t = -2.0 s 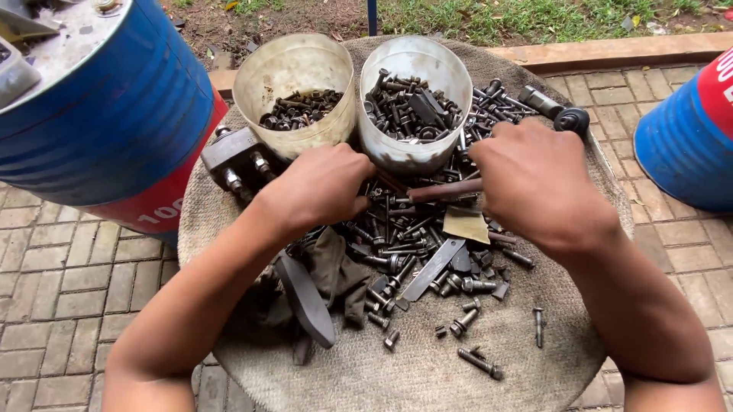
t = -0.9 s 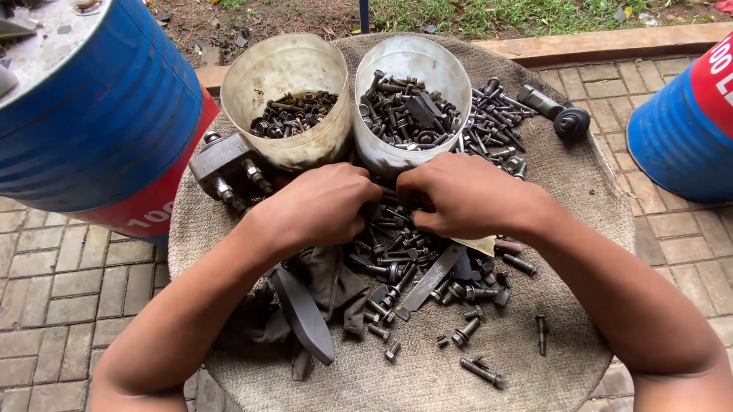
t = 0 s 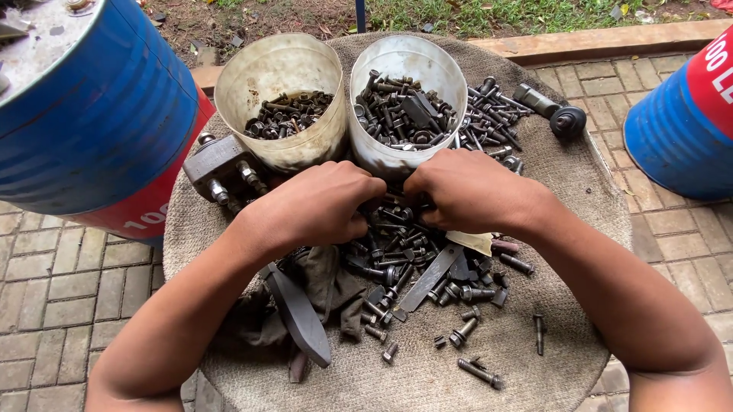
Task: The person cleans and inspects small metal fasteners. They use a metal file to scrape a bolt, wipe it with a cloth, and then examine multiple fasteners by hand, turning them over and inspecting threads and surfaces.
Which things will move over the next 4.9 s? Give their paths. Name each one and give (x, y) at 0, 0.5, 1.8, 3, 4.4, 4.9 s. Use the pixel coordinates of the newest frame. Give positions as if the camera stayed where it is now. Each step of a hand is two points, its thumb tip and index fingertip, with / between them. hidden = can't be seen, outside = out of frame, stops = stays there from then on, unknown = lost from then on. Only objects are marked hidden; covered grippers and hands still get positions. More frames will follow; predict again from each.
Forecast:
short hex-head bolt: hidden hidden (396, 190) (379, 168) (418, 213) (414, 201)
tiny gray sandpaper scrap: (400, 315) (400, 315) (400, 315) (402, 310) (427, 214) (429, 201)
left hand: (358, 220)/(365, 204) (391, 216)/(386, 200) (383, 194)/(380, 178) (387, 171)/(395, 139) (407, 229)/(417, 192) (403, 211)/(424, 158)
right hand: (425, 215)/(421, 210) (429, 207)/(421, 185) (404, 191)/(412, 182) (411, 311)/(435, 294) (428, 238)/(435, 215) (440, 209)/(440, 196)

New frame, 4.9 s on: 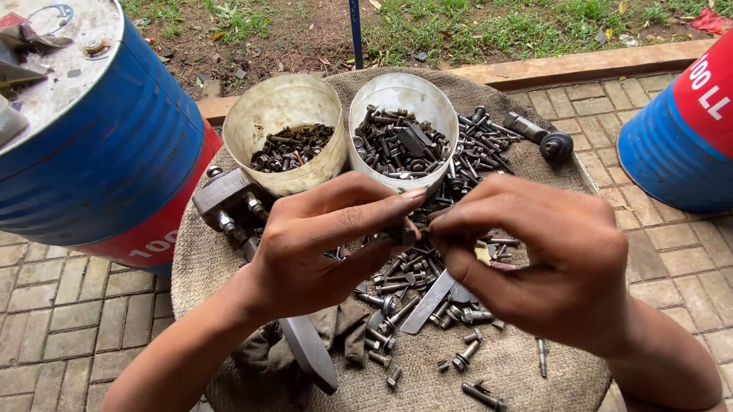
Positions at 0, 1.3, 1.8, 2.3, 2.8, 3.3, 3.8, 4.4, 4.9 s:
tiny gray sandpaper scrap: (425, 229) (409, 230) (407, 226) (410, 226) (415, 229) (419, 229) (414, 229) (421, 224) (435, 216)
left hand: (399, 242)/(416, 194) (405, 230)/(394, 236) (401, 224)/(389, 230) (404, 228)/(377, 237) (407, 237)/(391, 218) (408, 238)/(400, 232) (404, 235)/(395, 237) (411, 240)/(397, 246) (409, 242)/(392, 246)
right hand: (433, 239)/(433, 227) (417, 232)/(420, 234) (414, 225)/(422, 233) (415, 209)/(420, 212) (422, 234)/(418, 225) (421, 235)/(425, 229) (423, 236)/(419, 241) (426, 225)/(428, 230) (442, 222)/(445, 218)

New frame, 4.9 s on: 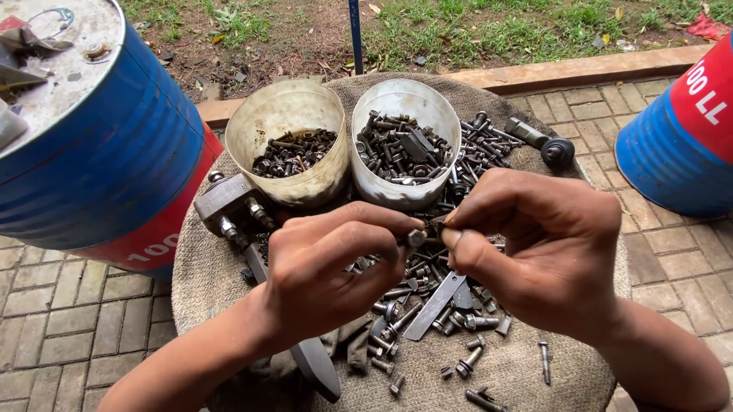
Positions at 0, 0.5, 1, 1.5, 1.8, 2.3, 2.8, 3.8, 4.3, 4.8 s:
short hex-head bolt: (416, 238) (420, 245) (418, 235) (416, 227) hidden hidden hidden (408, 228) stops
flat gray metal blade: (434, 307) (434, 307) (434, 307) (434, 307) (434, 307) (427, 310) (412, 300) stops
dark folded sandpaper piece: hidden hidden hidden hidden hidden hidden hidden (440, 247) (432, 229) (428, 229)
tiny gray sandpaper scrap: (440, 224) (427, 239) hidden hidden hidden hidden hidden hidden hidden hidden
left hand: (414, 250)/(397, 254) (414, 259)/(412, 244) (407, 255)/(419, 246) (407, 242)/(410, 218) (373, 219)/(405, 202) (376, 250)/(383, 251) (381, 229)/(405, 209) (404, 227)/(405, 222) stops
right hand: (446, 230)/(450, 226) (431, 237)/(431, 240) (431, 244)/(431, 247) (436, 202)/(430, 202) (418, 240)/(439, 251) (463, 289)/(455, 269) (417, 226)/(408, 219) (429, 259)/(459, 241) (424, 252)/(427, 199) (420, 243)/(419, 199)

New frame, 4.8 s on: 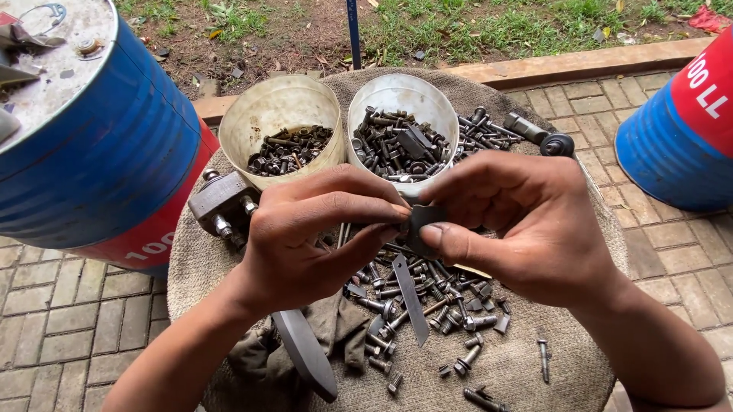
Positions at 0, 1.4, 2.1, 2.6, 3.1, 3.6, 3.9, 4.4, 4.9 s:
dark folded sandpaper piece: (426, 228) (435, 244) (421, 229) (416, 218) (417, 219) (410, 228) (408, 235) (409, 219) (408, 223)
left hand: (400, 226)/(406, 216) (412, 242)/(420, 236) (379, 214)/(396, 199) (403, 231)/(417, 182) (406, 231)/(407, 211) (411, 241)/(399, 233) (404, 236)/(401, 235) (394, 235)/(397, 225) (398, 230)/(401, 219)
right hand: (419, 242)/(417, 198) (431, 230)/(451, 225) (435, 243)/(434, 208) (427, 219)/(440, 189) (429, 222)/(434, 216) (418, 227)/(423, 228) (413, 226)/(422, 232) (415, 213)/(416, 218) (411, 217)/(404, 180)

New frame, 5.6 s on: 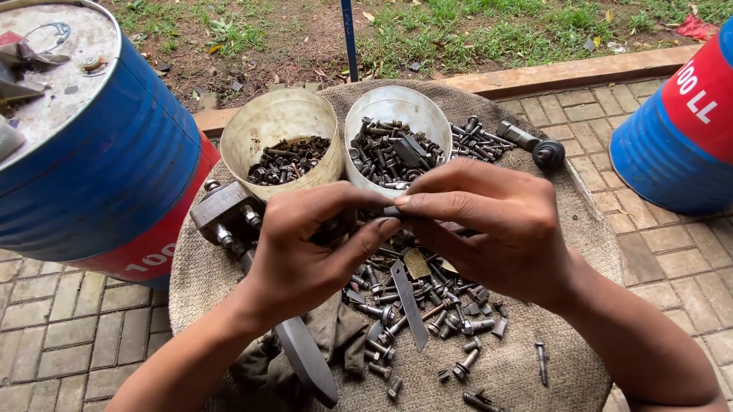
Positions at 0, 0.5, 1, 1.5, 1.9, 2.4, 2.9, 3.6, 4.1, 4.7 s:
short hex-head bolt: hidden hidden (385, 224) (399, 244) (407, 241) (404, 238) (407, 237) (409, 238) (409, 246) (403, 238)
dark folded sandpaper piece: (393, 213) (399, 220) (414, 217) (414, 246) (415, 248) (415, 240) (420, 234) (423, 223) (425, 228) (415, 246)
left hand: (396, 225)/(395, 205) (390, 228)/(383, 222) (389, 235)/(399, 173) (400, 251)/(394, 235) (401, 254)/(405, 235) (392, 250)/(403, 231) (395, 247)/(405, 228) (398, 252)/(410, 226) (400, 256)/(408, 236) (390, 247)/(397, 234)
right hand: (400, 222)/(401, 205) (405, 230)/(407, 218) (422, 239)/(414, 204) (416, 251)/(419, 237) (416, 251)/(417, 249) (417, 239)/(426, 235) (420, 227)/(432, 223) (428, 233)/(440, 225) (425, 254)/(424, 188) (411, 246)/(422, 235)

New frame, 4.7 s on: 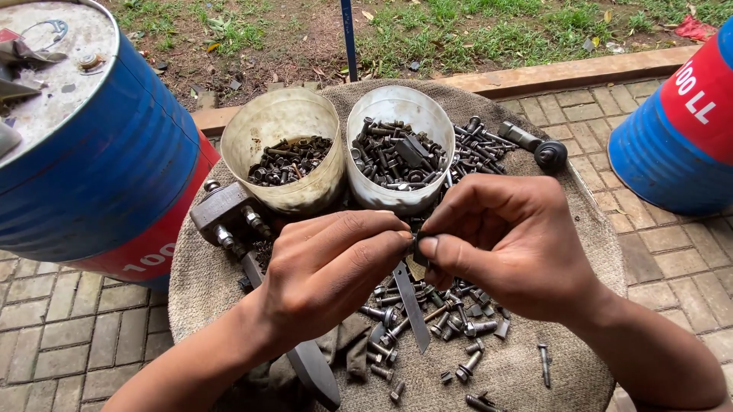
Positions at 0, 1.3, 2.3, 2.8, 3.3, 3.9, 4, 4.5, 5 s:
dark folded sandpaper piece: (420, 248) (427, 244) (426, 247) (426, 267) (429, 258) (425, 236) (426, 241) (422, 265) (429, 262)
left hand: (396, 250)/(402, 237) (397, 251)/(418, 225) (403, 252)/(421, 223) (406, 260)/(410, 239) (407, 269)/(418, 251) (400, 244)/(418, 218) (401, 242)/(420, 215) (410, 268)/(407, 254) (408, 282)/(392, 277)
right hand: (416, 249)/(427, 238) (427, 243)/(437, 233) (428, 252)/(438, 243) (429, 266)/(441, 251) (433, 252)/(446, 245) (430, 234)/(444, 226) (433, 238)/(449, 234) (421, 261)/(437, 256) (423, 252)/(447, 249)

